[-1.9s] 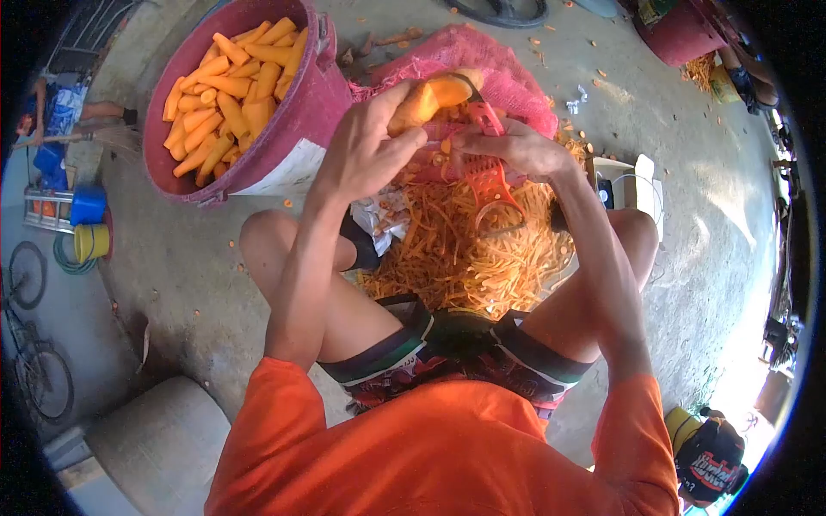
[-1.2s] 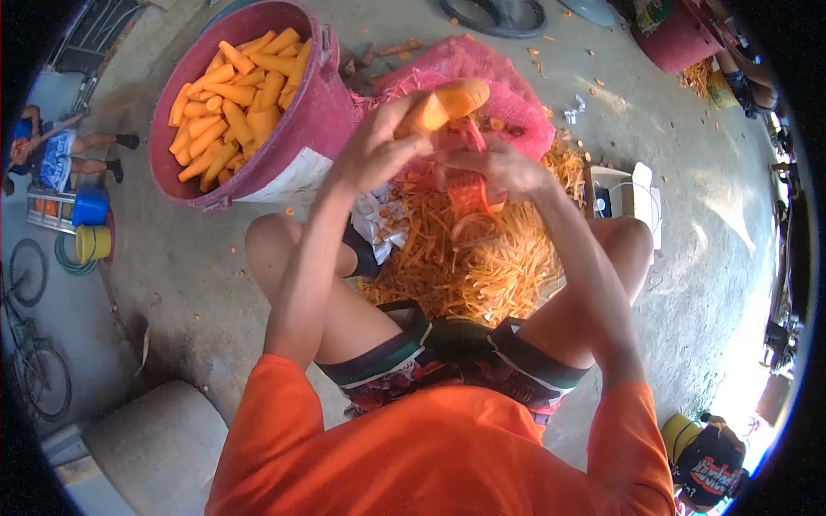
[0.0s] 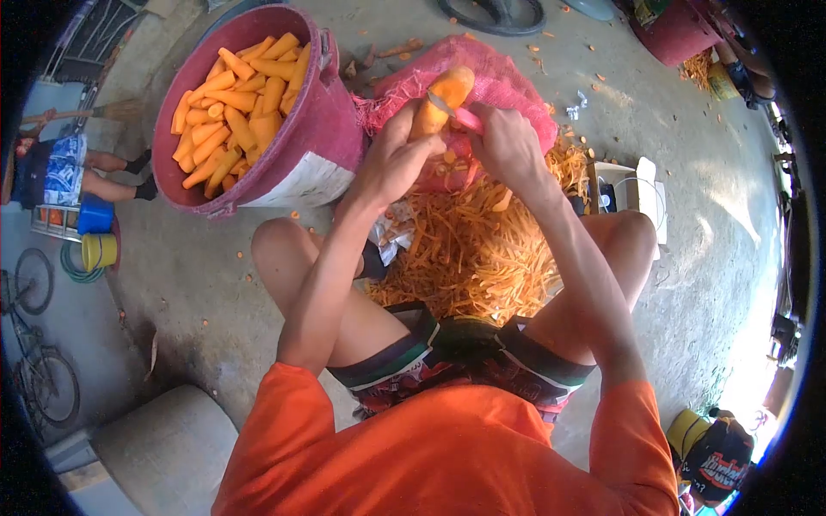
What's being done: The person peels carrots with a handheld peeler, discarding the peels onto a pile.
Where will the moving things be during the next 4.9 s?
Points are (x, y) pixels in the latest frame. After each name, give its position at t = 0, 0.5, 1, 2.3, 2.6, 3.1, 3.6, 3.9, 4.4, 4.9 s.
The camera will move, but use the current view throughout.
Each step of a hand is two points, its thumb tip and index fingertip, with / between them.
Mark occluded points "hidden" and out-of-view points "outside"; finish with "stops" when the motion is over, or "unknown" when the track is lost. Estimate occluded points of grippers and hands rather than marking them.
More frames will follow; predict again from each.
thick curved carrot: (441, 99) (427, 94) (437, 88) (433, 92) (436, 92) (438, 98) (437, 97) (407, 94) (429, 113) (437, 107)
pink-handled knife: (461, 115) (458, 126) (460, 126) (458, 135) (461, 133) (465, 126) (466, 125) (476, 121) (461, 132) (471, 129)
orange-red peeler: (472, 173) (472, 188) (475, 183) (473, 190) (479, 194) (469, 187) (466, 192) (480, 202) (464, 207) (475, 205)
left hand: (443, 139)/(441, 109) (457, 135)/(444, 103) (458, 123)/(448, 105) (461, 135)/(444, 109) (461, 132)/(448, 113) (460, 116)/(445, 103) (461, 120)/(438, 103) (448, 122)/(420, 87) (457, 136)/(445, 111) (458, 124)/(444, 113)
right hand: (473, 126)/(478, 121) (460, 145)/(463, 129) (470, 139)/(477, 126) (466, 152)/(467, 131) (464, 147)/(468, 131) (467, 136)/(475, 132) (460, 138)/(466, 129) (453, 154)/(447, 165) (434, 162)/(430, 170) (444, 150)/(442, 168)

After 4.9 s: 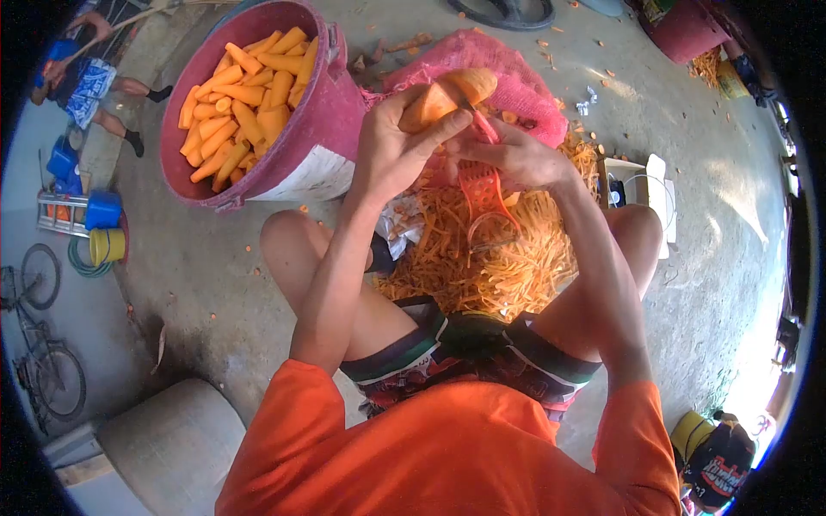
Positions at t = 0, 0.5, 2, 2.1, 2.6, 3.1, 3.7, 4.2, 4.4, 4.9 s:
thick curved carrot: (445, 99) (409, 86) (400, 65) (415, 71) (407, 51) (394, 83) (454, 109) (441, 147) (452, 146) (438, 158)
pink-handled knife: (480, 121) (485, 112) (509, 107) (499, 111) (527, 97) (520, 106) (504, 92) (528, 111) (583, 48) (511, 118)
orange-red peeler: (484, 199) (487, 165) (501, 151) (493, 159) (508, 133) (498, 136) (512, 139) (473, 136) (549, 60) (457, 141)
left hand: (467, 116)/(453, 105) (448, 119)/(419, 93) (396, 81)/(407, 87) (409, 81)/(413, 97) (411, 78)/(410, 66) (394, 81)/(388, 55) (454, 118)/(442, 92) (428, 97)/(454, 97) (440, 106)/(465, 107) (436, 99)/(462, 103)
right hand: (453, 143)/(451, 161) (480, 127)/(473, 119) (498, 120)/(493, 112) (493, 119)/(491, 113) (511, 103)/(509, 101) (496, 109)/(501, 108) (507, 101)/(505, 90) (483, 119)/(481, 100) (522, 63)/(523, 51) (484, 100)/(481, 86)

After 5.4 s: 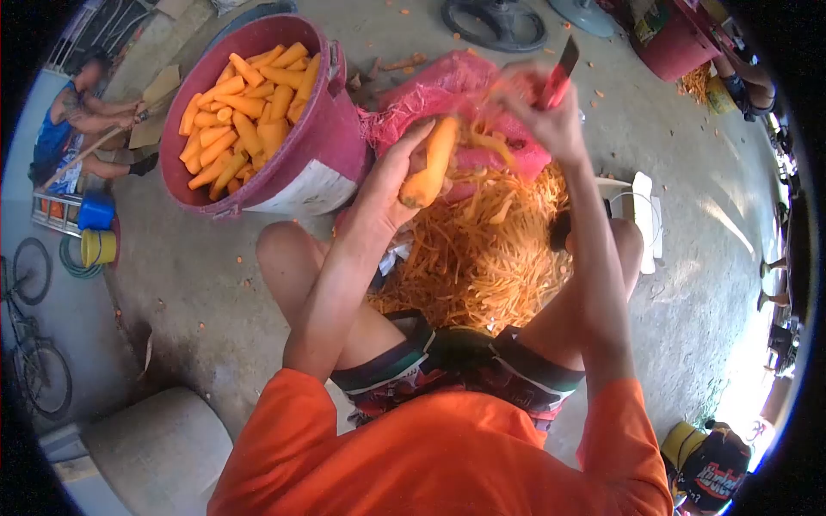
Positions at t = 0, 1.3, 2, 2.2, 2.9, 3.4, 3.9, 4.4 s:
pink-handled knife: (558, 80) (574, 72) (549, 98) (572, 72) (561, 89) (564, 75) (533, 85) (565, 81)
orange-red peeler: (508, 93) (521, 81) (492, 120) (525, 87) (497, 114) (524, 87) (488, 110) (508, 99)
left hand: (424, 123)/(446, 124) (423, 120)/(448, 124) (433, 114)/(457, 120) (435, 122)/(459, 131) (436, 117)/(460, 124) (432, 123)/(452, 129) (450, 167)/(449, 117) (427, 127)/(448, 121)
right hand: (488, 108)/(488, 91) (496, 99)/(503, 89) (480, 132)/(479, 114) (500, 107)/(500, 87) (487, 124)/(488, 105) (506, 92)/(510, 79) (496, 95)/(498, 84) (507, 91)/(511, 77)

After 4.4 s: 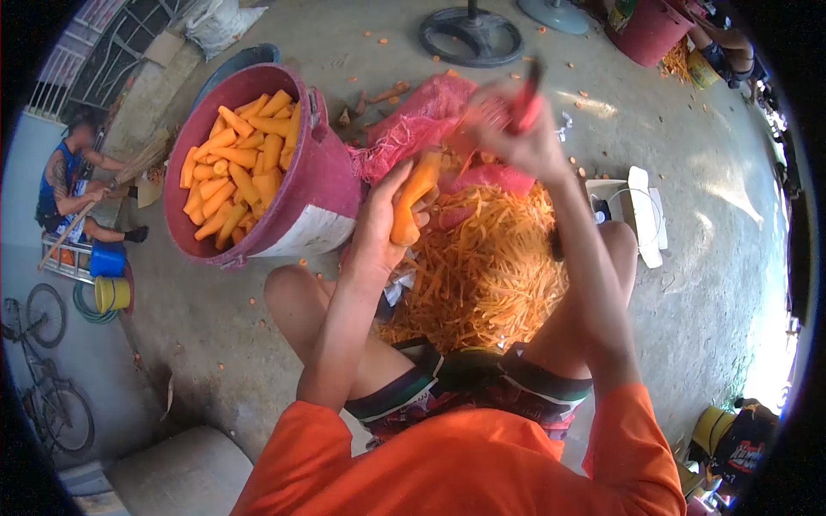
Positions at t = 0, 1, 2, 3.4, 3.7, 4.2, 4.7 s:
pink-handled knife: (528, 99) (537, 92) (537, 91) (502, 113) (512, 110) (489, 135) (484, 148)
orange-red peeler: (475, 129) (483, 118) (491, 109) (460, 144) (459, 143) (435, 173) (427, 188)
left hand: (403, 167)/(424, 157) (406, 168)/(430, 165) (399, 168)/(425, 166) (396, 159)/(420, 155) (392, 158)/(413, 153) (385, 152)/(408, 147) (384, 150)/(409, 148)
right hand: (473, 121)/(475, 106) (472, 125)/(474, 113) (474, 122)/(475, 105) (446, 156)/(442, 139) (442, 158)/(441, 141) (437, 174)/(434, 156) (443, 161)/(441, 144)

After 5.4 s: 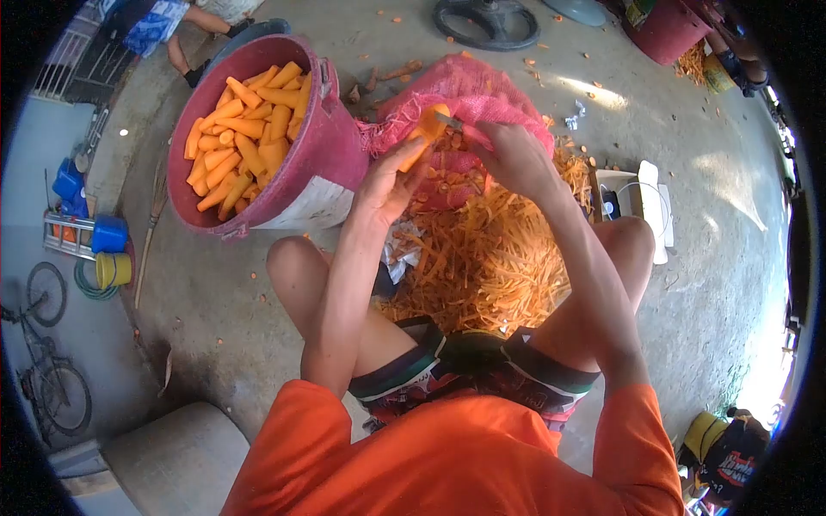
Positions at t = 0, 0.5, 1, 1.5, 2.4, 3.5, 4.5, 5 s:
thick curved carrot: (423, 135) (431, 144) (427, 158) (447, 138) hidden hidden hidden hidden
pink-handled knife: (467, 130) (446, 150) (465, 147) (487, 145) (512, 174) (418, 257) (440, 279) (436, 280)
orange-red peeler: (488, 178) (477, 190) hidden hidden (510, 211) (432, 234) (456, 258) (449, 260)
left hand: (413, 138)/(414, 133) (443, 163)/(437, 150) (437, 171)/(430, 153) (463, 145)/(442, 132) (296, 162)/(328, 155) (412, 211)/(415, 211) (440, 234)/(447, 241) (433, 237)/(440, 244)
right hand: (479, 148)/(480, 134) (467, 161)/(464, 148) (532, 137)/(541, 137) (477, 158)/(477, 139) (501, 196)/(508, 190) outside outside/(510, 508) outside/(499, 495)

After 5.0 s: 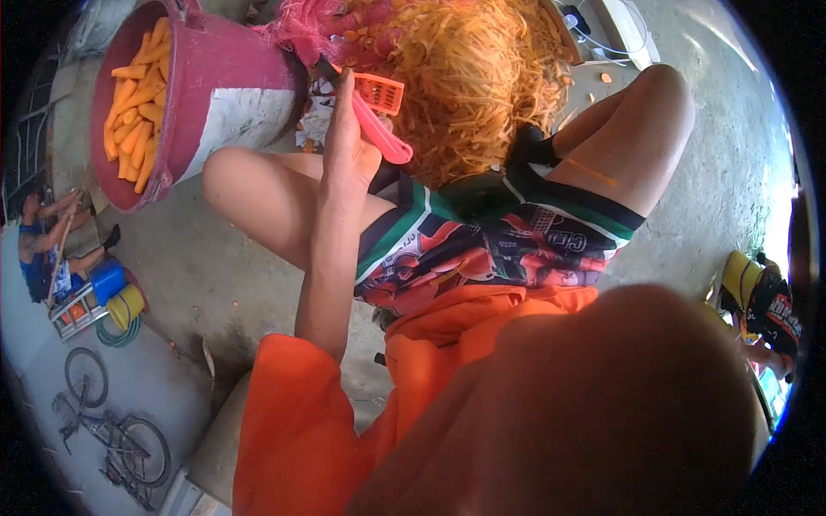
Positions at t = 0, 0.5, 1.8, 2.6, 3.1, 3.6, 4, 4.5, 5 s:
pink-handled knife: (370, 121) (390, 121) hidden hidden hidden hidden hidden hidden outside
orange-red peeler: (377, 93) (404, 91) hidden hidden hidden hidden hidden outside outside
pink mesh sack: (338, 28) (338, 28) outside outside outside outside outside stops
left hand: (343, 73)/(360, 81) (363, 66)/(379, 68) outside outside outside outside outside outside outside
right hand: (589, 468)/(488, 434) (409, 146)/(423, 71) unknown

